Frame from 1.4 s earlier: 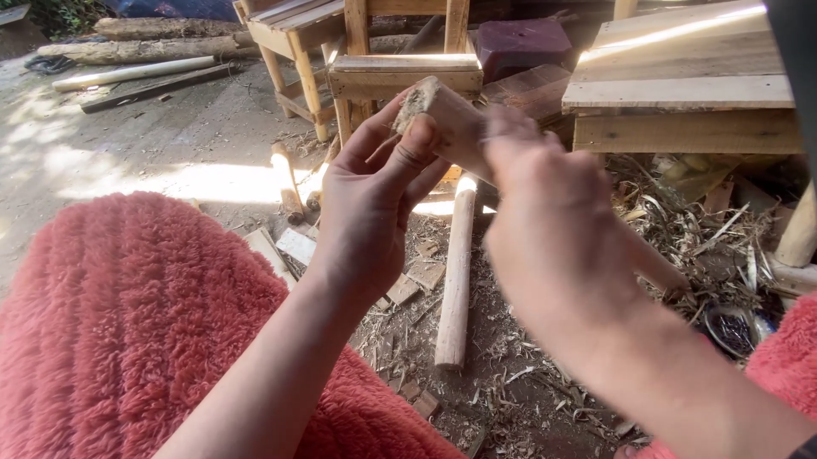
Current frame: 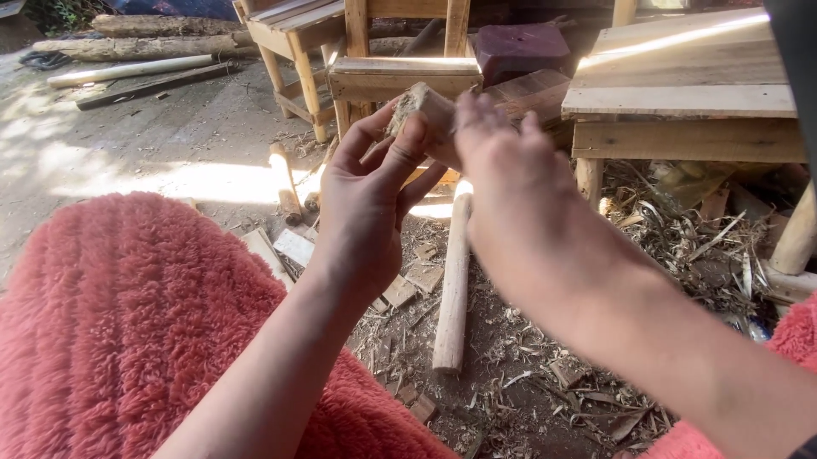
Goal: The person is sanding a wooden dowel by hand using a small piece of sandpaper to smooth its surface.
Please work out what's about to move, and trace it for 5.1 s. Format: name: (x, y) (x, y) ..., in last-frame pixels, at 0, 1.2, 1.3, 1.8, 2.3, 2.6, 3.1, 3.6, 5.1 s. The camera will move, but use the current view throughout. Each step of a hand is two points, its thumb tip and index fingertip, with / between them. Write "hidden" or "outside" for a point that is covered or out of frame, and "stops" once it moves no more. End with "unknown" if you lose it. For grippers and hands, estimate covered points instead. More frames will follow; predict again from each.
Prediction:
wooden dowel: (447, 128) (452, 142) (471, 143) (509, 163) (457, 135) (508, 178) (421, 138) (490, 179) (496, 240)
piece of brown sandpaper: hidden (454, 75) (465, 98) (511, 127) (473, 113) (536, 174) (436, 147) hidden (604, 263)
left hand: (409, 138)/(413, 110) (415, 134)/(420, 107) (418, 135)/(423, 105) (412, 131)/(421, 101) (408, 129)/(421, 105) (400, 128)/(417, 102) (384, 116)/(416, 109) (384, 132)/(406, 116) (340, 147)/(345, 150)
right hand: (523, 175)/(465, 99) (498, 136)/(446, 84) (503, 142)/(449, 111) (540, 173)/(508, 123) (507, 161)/(467, 134) (541, 212)/(523, 154) (472, 161)/(445, 114) (522, 190)/(501, 158) (600, 307)/(612, 256)

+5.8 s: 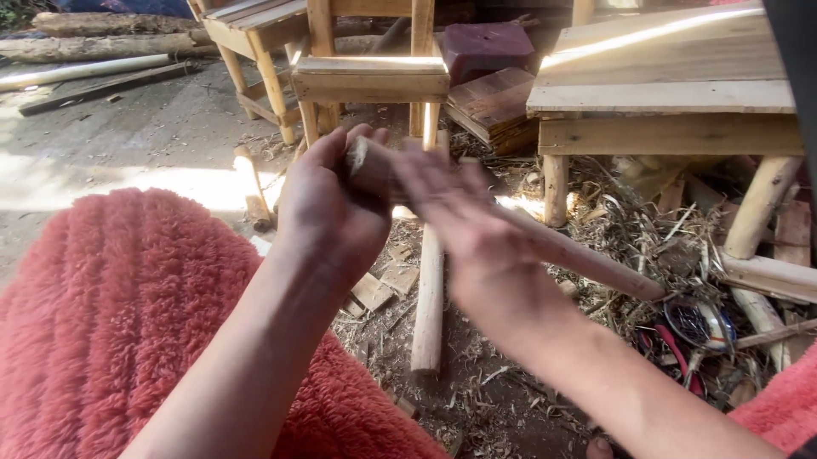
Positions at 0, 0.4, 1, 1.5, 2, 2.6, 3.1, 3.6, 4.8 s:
wooden dowel: (530, 233) (520, 224) (486, 207) (499, 214) (505, 224) (505, 209) (471, 214) (484, 202) (573, 254)
piece of brown sandpaper: hidden hidden (507, 197) (401, 130) (414, 143) (519, 182) (476, 190) (507, 188) (424, 178)
left hand: (340, 131)/(364, 124) (305, 112)/(411, 113) (318, 100)/(400, 122) (309, 93)/(408, 103) (325, 103)/(407, 112) (400, 111)/(431, 64) (332, 140)/(365, 125) (341, 91)/(425, 111) (379, 151)/(398, 212)
right hand: (452, 198)/(400, 152) (450, 177)/(400, 125) (515, 227)/(500, 212) (459, 157)/(420, 182) (449, 166)/(408, 183) (536, 224)/(511, 164) (483, 218)/(481, 217) (489, 235)/(479, 182) (477, 227)/(450, 156)

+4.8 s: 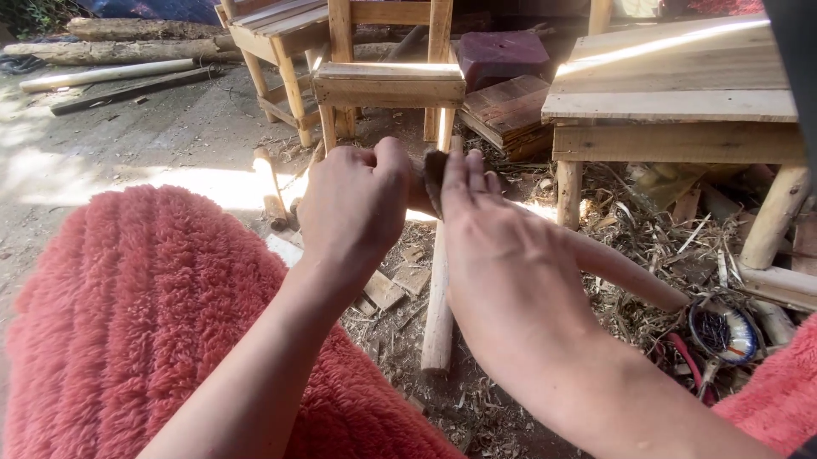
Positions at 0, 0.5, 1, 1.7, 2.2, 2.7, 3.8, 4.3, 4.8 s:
wooden dowel: (581, 252) (499, 224) (443, 202) (564, 242) (489, 215) (489, 215) (503, 217) (478, 197) (491, 210)
piece of brown sandpaper: (434, 176) (523, 204) (454, 174) (435, 175) (487, 179) (494, 177) (509, 186) (495, 185) (500, 175)
left hand: (390, 150)/(408, 210) (393, 157)/(401, 217) (391, 155)/(416, 210) (404, 138)/(434, 206) (437, 143)/(424, 221) (421, 145)/(422, 216) (417, 154)/(426, 212) (415, 144)/(420, 209) (410, 150)/(419, 205)
right hand: (486, 224)/(460, 155) (544, 247)/(541, 180) (491, 222)/(473, 157) (499, 232)/(449, 149) (518, 228)/(499, 184) (528, 246)/(503, 189) (532, 230)/(494, 209) (544, 251)/(500, 212) (518, 228)/(494, 211)

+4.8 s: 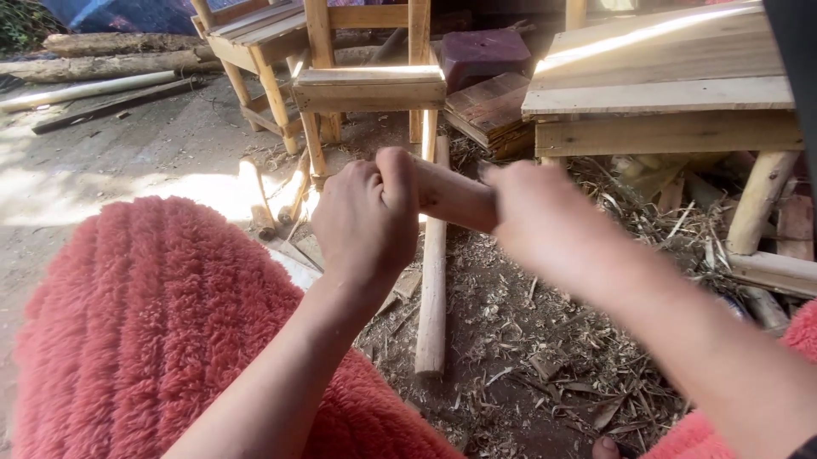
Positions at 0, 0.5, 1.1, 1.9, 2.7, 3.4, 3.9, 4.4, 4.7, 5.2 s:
wooden dowel: (479, 207) (459, 197) (469, 199) (519, 214) (529, 221) (534, 226) (517, 208) (530, 219) (531, 220) (512, 216)
piece of brown sandpaper: (486, 172) (454, 157) (473, 166) (550, 210) (547, 208) (550, 204) (541, 186) (556, 193) (544, 182) (531, 212)
left hand: (397, 150)/(408, 204) (386, 139)/(444, 197) (394, 143)/(409, 197) (398, 127)/(426, 206) (437, 143)/(446, 191) (431, 145)/(441, 188) (447, 137)/(449, 190) (446, 140)/(455, 192) (445, 145)/(458, 186) (442, 151)/(453, 189)
right hand: (506, 223)/(482, 208) (478, 198)/(461, 150) (500, 222)/(473, 163) (583, 251)/(545, 194) (585, 252)/(523, 185) (595, 257)/(544, 204) (566, 259)/(544, 204) (585, 248)/(560, 196) (573, 244)/(538, 197) (588, 276)/(540, 228)

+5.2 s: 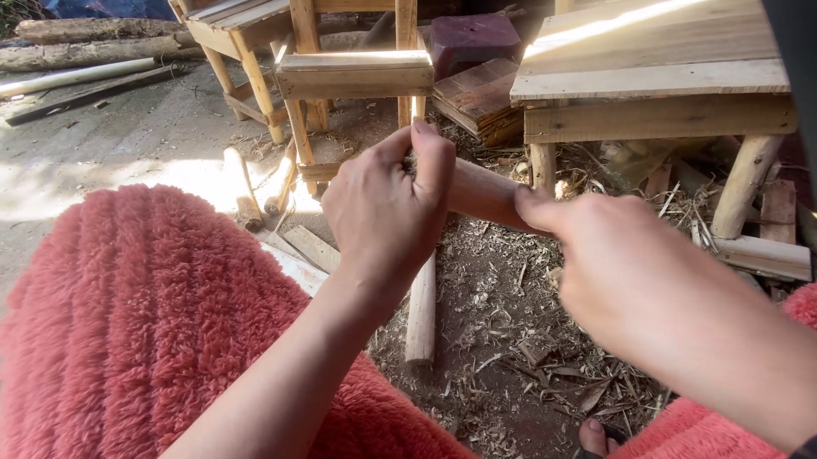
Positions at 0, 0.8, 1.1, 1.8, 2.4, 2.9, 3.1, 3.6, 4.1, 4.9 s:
wooden dowel: (504, 201) (521, 202) (504, 198) (490, 198) (480, 193) (480, 196) (502, 206) (552, 215) (505, 205) (483, 196)
piece of brown sandpaper: (523, 198) (567, 159) (513, 172) (494, 160) (484, 155) (481, 160) (509, 158) (450, 165) (525, 151) (516, 169)
left hand: (433, 135)/(444, 176) (437, 126)/(449, 174) (433, 124)/(449, 170) (425, 126)/(440, 180) (410, 128)/(434, 193) (403, 129)/(440, 204) (412, 134)/(436, 206) (404, 128)/(440, 211) (414, 128)/(439, 202) (420, 136)/(451, 204)
right hand: (581, 259)/(532, 214) (561, 186)/(547, 130) (528, 221)/(512, 168) (514, 209)/(512, 181) (488, 205)/(498, 222) (491, 215)/(494, 173) (520, 197)/(522, 175) (456, 225)/(444, 231) (523, 188)/(514, 216) (507, 206)/(512, 283)

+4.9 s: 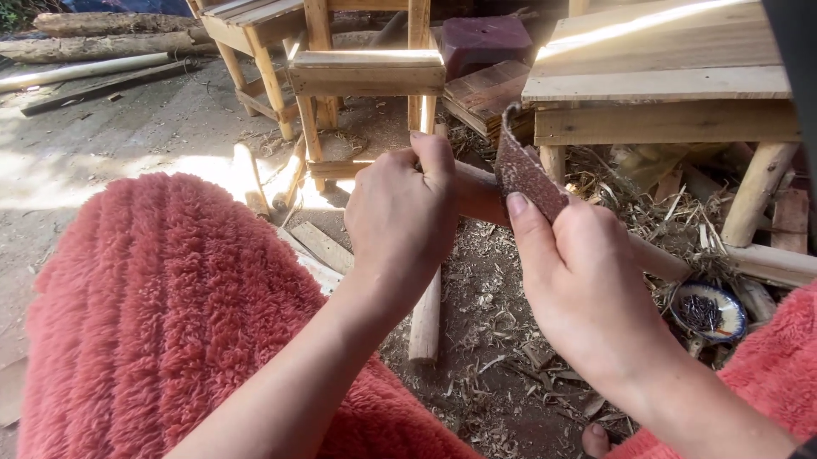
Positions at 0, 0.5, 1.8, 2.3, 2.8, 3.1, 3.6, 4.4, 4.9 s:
wooden dowel: (492, 199) (525, 207) (497, 185) (506, 193) (509, 199) (506, 199) (551, 212) (512, 208) (580, 226)
piece of brown sandpaper: (526, 172) (591, 163) (508, 145) (505, 141) (508, 160) (509, 160) (623, 144) (520, 165) (450, 167)
left hand: (430, 138)/(459, 206) (441, 132)/(458, 198) (439, 121)/(451, 176) (457, 138)/(460, 173) (436, 130)/(447, 172) (438, 139)/(452, 165) (438, 121)/(456, 173) (433, 138)/(460, 204) (421, 144)/(449, 193)
right hand: (517, 209)/(520, 287) (570, 193)/(569, 255) (519, 190)/(515, 176) (531, 187)/(520, 154) (537, 203)/(513, 180) (531, 204)/(516, 182) (607, 169)/(582, 195) (536, 206)/(533, 201) (484, 218)/(473, 183)

